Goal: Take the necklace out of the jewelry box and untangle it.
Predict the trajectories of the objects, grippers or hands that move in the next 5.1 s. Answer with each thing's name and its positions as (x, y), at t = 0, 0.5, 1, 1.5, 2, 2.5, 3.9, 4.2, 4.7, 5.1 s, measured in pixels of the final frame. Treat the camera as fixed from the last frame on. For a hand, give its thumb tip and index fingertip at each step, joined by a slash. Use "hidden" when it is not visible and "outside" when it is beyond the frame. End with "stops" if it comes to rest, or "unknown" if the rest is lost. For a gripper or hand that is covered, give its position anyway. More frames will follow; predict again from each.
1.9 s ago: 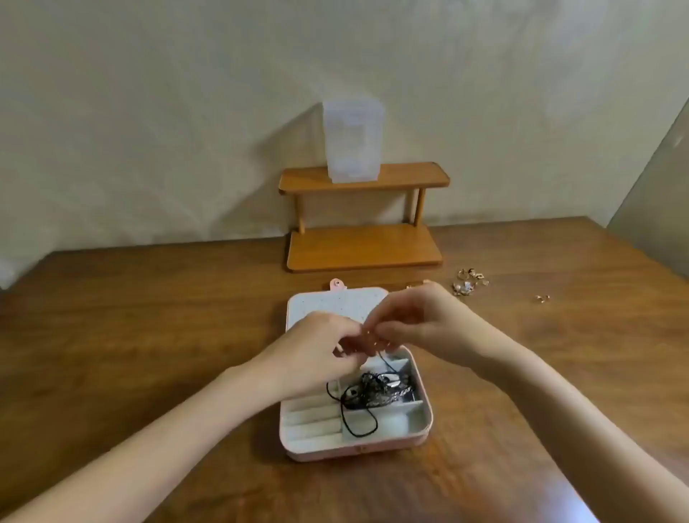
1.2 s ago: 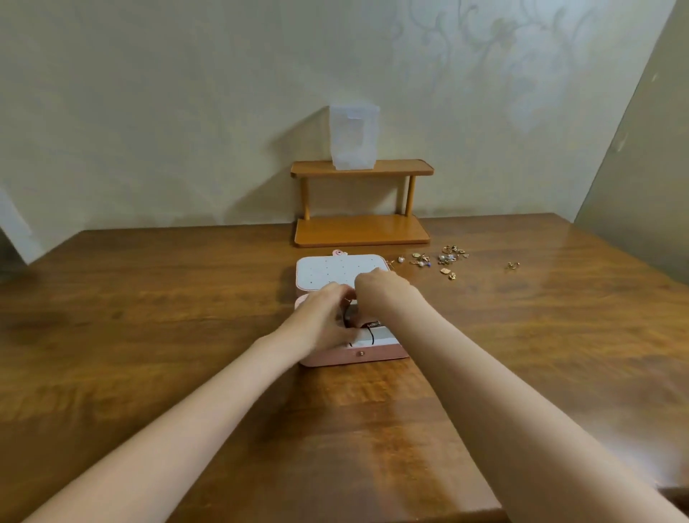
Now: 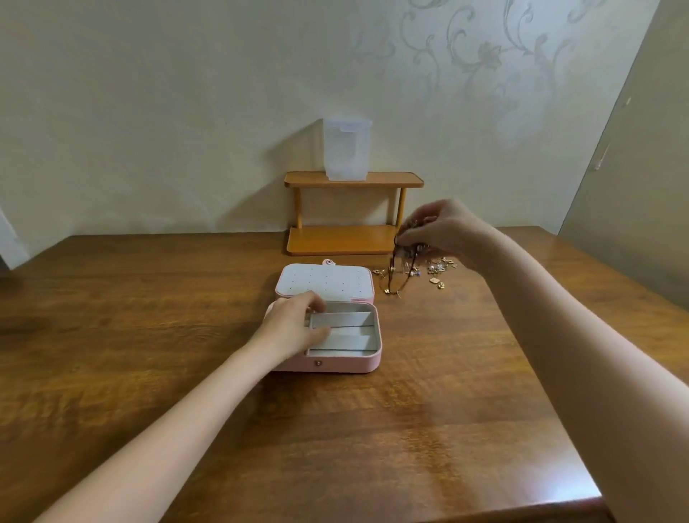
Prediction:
pink jewelry box: (325, 329) (315, 321) (308, 313) (279, 306) stops
black cord necklace: (401, 262) (396, 340) (392, 333) (387, 337) (387, 337) (396, 329) (377, 311) (394, 321) stops
tangled bunch of silver chains: (415, 252) (417, 333) (404, 330) (403, 327) (403, 325) (395, 309) (434, 308) (419, 293) (431, 304) (435, 322)
left hand: (331, 323)/(328, 305) (329, 325)/(322, 326) (319, 320)/(314, 319) (309, 300)/(316, 291) (328, 266)/(333, 265) (386, 304)/(385, 296) (365, 282)/(374, 279) (411, 292)/(411, 275) (402, 303)/(405, 300) (411, 292)/(419, 298)
right hand: (398, 242)/(400, 235) (398, 329)/(397, 320) (399, 308)/(380, 310) (344, 289)/(333, 283) (383, 268)/(376, 268) (384, 318)/(385, 300) (438, 275)/(436, 262) (420, 253)/(418, 239) (447, 263)/(448, 257) (462, 282)/(455, 279)

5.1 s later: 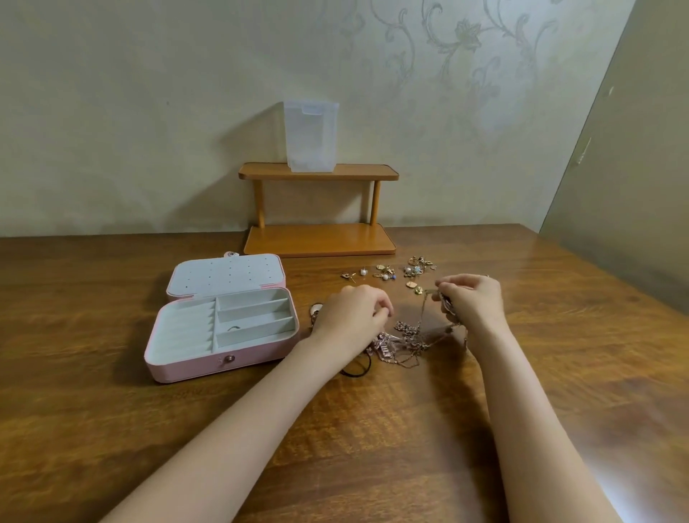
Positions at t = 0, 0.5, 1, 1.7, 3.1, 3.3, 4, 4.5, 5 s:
tangled bunch of silver chains: (412, 336) (420, 334) (388, 349) stops
thin chain necklace: hidden hidden (360, 296) (357, 281) (351, 305) (348, 307) (350, 310) (351, 295) (344, 302)
left hand: (384, 300)/(394, 306) (393, 300)/(389, 304) (359, 283)/(361, 283) (346, 273)/(348, 276) (350, 303)/(350, 282) (347, 301)/(337, 284) (350, 301)/(344, 290) (332, 280)/(337, 276) (344, 285)/(345, 281)
right hand: (443, 287)/(435, 283) (450, 280)/(438, 275) (359, 277)/(350, 288) (364, 266)/(372, 267) (349, 298)/(364, 280) (350, 294)/(364, 279) (350, 305)/(349, 315) (370, 275)/(375, 286) (341, 294)/(344, 300)

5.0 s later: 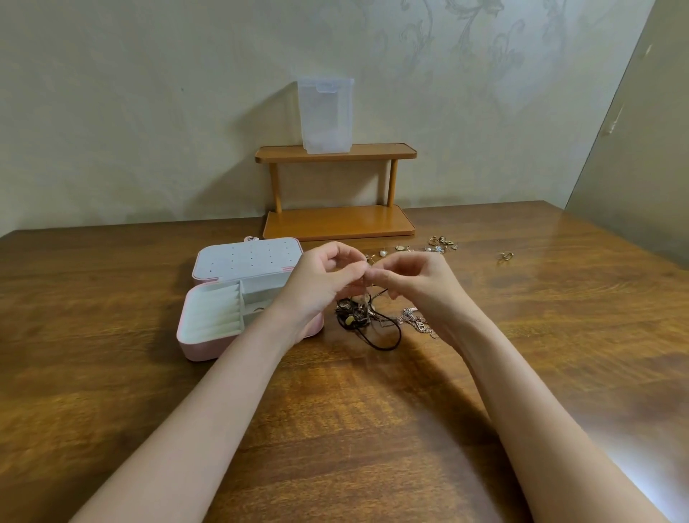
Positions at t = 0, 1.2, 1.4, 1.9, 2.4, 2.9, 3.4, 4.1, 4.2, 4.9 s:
thin chain necklace: (367, 280) (391, 255) (368, 252) (361, 268) (374, 277) (374, 265) (370, 241) (349, 253) (353, 254) (343, 235)
left hand: (367, 264)/(367, 260) (359, 265)/(371, 272) (326, 227)/(355, 254) (329, 232)/(357, 241) (368, 262)/(372, 263) (356, 240)/(345, 241) (306, 219)/(342, 250) (327, 213)/(348, 223) (350, 221)/(368, 234) (303, 196)/(299, 234)
right hand: (364, 272)/(366, 279) (412, 241)/(419, 237) (391, 251)/(390, 248) (371, 277)/(369, 282) (379, 264)/(376, 273) (393, 261)/(396, 263) (426, 234)/(426, 227) (366, 264)/(370, 262) (344, 274)/(349, 260) (373, 257)/(366, 269)

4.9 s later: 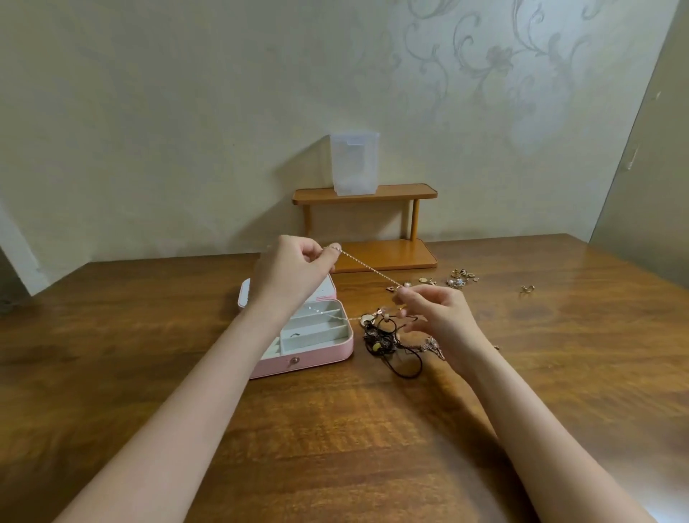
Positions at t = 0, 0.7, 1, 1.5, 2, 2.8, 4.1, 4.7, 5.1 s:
pink jewelry box: (296, 329) (296, 329) (296, 329) (295, 336) (284, 311) (286, 314) (308, 336) stops
thin chain necklace: (371, 271) (333, 281) (315, 253) (350, 291) (356, 293) (359, 259) (300, 293) (300, 291) (294, 279)
left hand: (338, 238)/(334, 270) (322, 221)/(343, 228) (257, 258)/(273, 251) (290, 269)/(294, 271) (291, 221)/(293, 232) (243, 256)/(236, 237) (274, 267)/(260, 247) (272, 269)/(262, 249) (283, 268)/(278, 248)
right hand: (398, 289)/(391, 300) (300, 262)/(294, 264) (314, 229)/(306, 239) (334, 244)/(327, 248) (349, 244)/(341, 249) (308, 232)/(307, 241) (265, 255)/(262, 255) (269, 251)/(268, 252) (272, 243)/(279, 241)

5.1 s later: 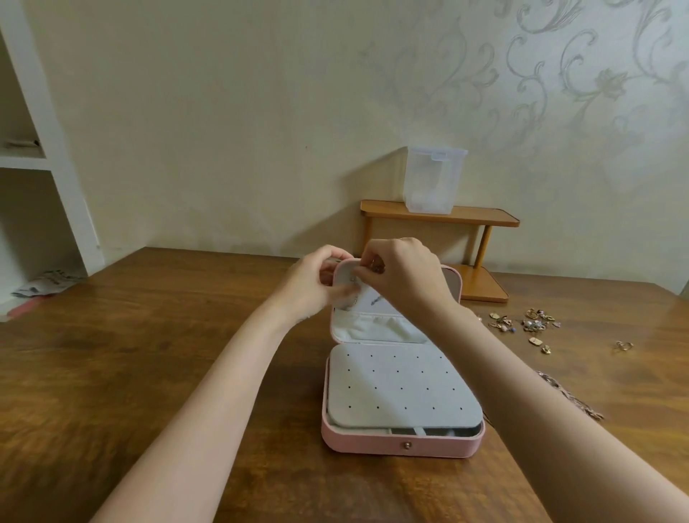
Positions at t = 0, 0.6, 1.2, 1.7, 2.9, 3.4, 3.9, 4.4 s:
thin chain necklace: (372, 301) hidden hidden (349, 299) (349, 301) (348, 301) (352, 303) (354, 314)
left hand: (361, 287)/(356, 263) (355, 276)/(363, 262) (352, 281)/(360, 266) (350, 279)/(359, 263) (358, 275)/(358, 260) (355, 273)/(360, 261) (351, 274)/(358, 260) (348, 281)/(355, 262)
right hand: (354, 259)/(360, 257) (345, 265)/(352, 266) (343, 263)/(346, 268) (361, 264)/(373, 276) (355, 260)/(368, 265) (367, 267)/(368, 270) (381, 287)/(382, 283) (367, 300)/(376, 304)

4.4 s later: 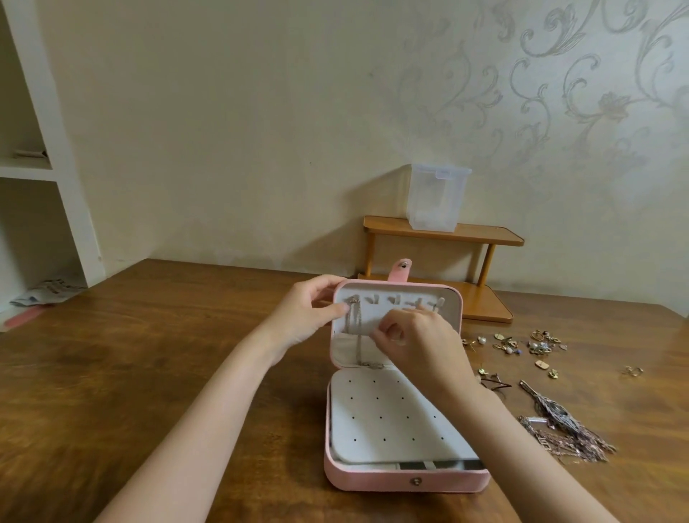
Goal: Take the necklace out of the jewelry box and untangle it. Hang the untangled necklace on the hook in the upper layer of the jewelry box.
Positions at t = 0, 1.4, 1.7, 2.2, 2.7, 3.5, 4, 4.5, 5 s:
pink jewelry box: (402, 401) (396, 403) (390, 389) (390, 323) (392, 314) (391, 301) stops
black cord necklace: (493, 383) (493, 383) (493, 383) (493, 383) (493, 383) (493, 383) (520, 438) (517, 441) (491, 430)
tangled bunch of silver chains: (566, 429) (566, 429) (566, 429) (566, 429) (566, 429) (566, 429) (623, 452) (649, 456) (621, 444)
thin chain necklace: (356, 332) (364, 257) stops
left hand: (351, 300)/(358, 281) (351, 306)/(353, 284) (352, 294)/(355, 274) (354, 250)/(354, 234) (357, 255)/(357, 237) (458, 331)/(470, 328) (522, 412)/(530, 400) (539, 430)/(537, 413) (510, 378)/(520, 369)
right hand: (371, 320)/(380, 324) (355, 332)/(346, 324) (445, 299)/(457, 285) (429, 269)/(427, 270) (431, 268)/(431, 267) (476, 336)/(473, 342) (560, 403)/(540, 403) (568, 447)/(576, 443) (536, 386)/(552, 397)

